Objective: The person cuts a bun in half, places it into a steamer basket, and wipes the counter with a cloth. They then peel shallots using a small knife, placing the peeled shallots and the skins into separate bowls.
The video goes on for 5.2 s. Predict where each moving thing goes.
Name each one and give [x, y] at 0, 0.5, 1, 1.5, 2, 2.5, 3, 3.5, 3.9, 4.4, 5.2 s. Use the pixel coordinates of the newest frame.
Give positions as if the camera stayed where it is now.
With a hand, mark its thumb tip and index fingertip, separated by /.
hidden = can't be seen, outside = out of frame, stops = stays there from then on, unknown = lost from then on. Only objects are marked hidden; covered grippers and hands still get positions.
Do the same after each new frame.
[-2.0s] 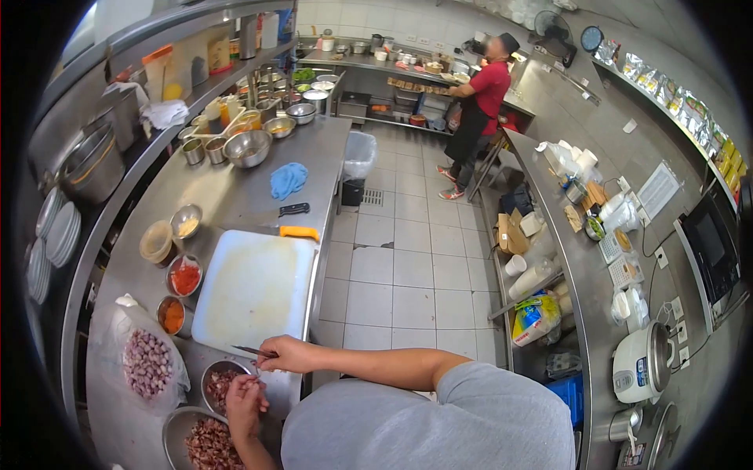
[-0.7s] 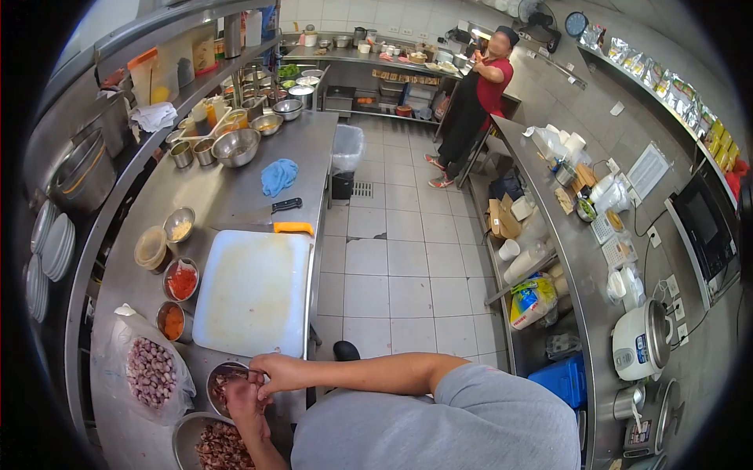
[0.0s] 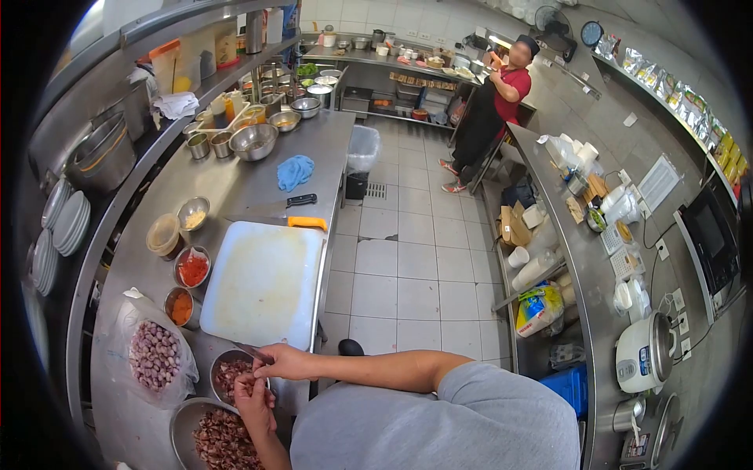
small paring knife: [254, 354] [262, 342] [256, 347] [242, 381] [246, 382] [242, 383] [226, 386] [220, 388] [218, 386] [225, 404] [223, 388]
small pale purple shallot: [253, 377] [257, 366] [251, 376] [236, 384] [236, 385] [232, 388] [225, 387] [214, 393] [214, 395] stops
left hand: [259, 379]/[257, 381] [261, 367]/[264, 370] [254, 379]/[255, 377] [241, 385]/[243, 385] [241, 382]/[242, 380] [240, 384]/[241, 382] [220, 393]/[219, 390] [217, 399]/[213, 391] [217, 398]/[210, 393] [226, 409]/[215, 402] [221, 402]/[215, 398]
right hand: [258, 376]/[258, 372] [265, 361]/[266, 360] [255, 363]/[261, 365] [255, 389]/[239, 371] [263, 388]/[243, 376] [258, 389]/[241, 377] [236, 390]/[226, 386] [230, 390]/[220, 387] [230, 391]/[213, 374] [240, 409]/[220, 399] [235, 394]/[219, 384]

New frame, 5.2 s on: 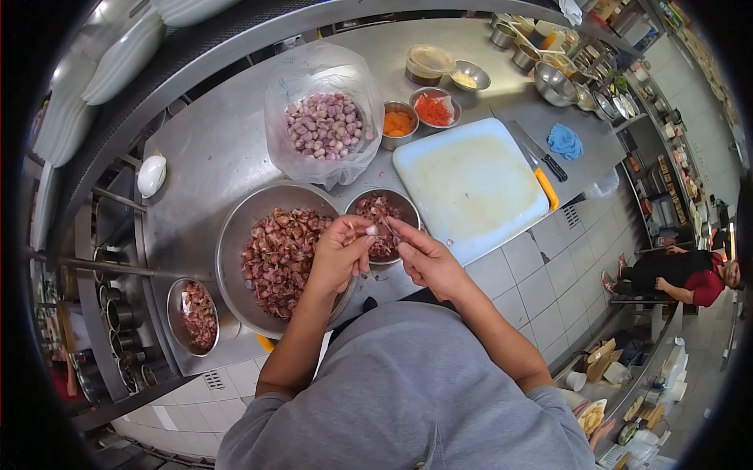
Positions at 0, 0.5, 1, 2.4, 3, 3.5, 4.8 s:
left hand: [371, 236]/[369, 227] [375, 237]/[366, 229] [379, 235]/[374, 229] [376, 247]/[388, 237] [374, 240]/[385, 215] [383, 235]/[388, 221] [377, 227]/[379, 212]
right hand: [400, 249]/[390, 222] [394, 258]/[385, 225] [403, 252]/[388, 230] [395, 249]/[410, 205] [406, 247]/[411, 214] [403, 255]/[402, 219] [400, 250]/[403, 209]

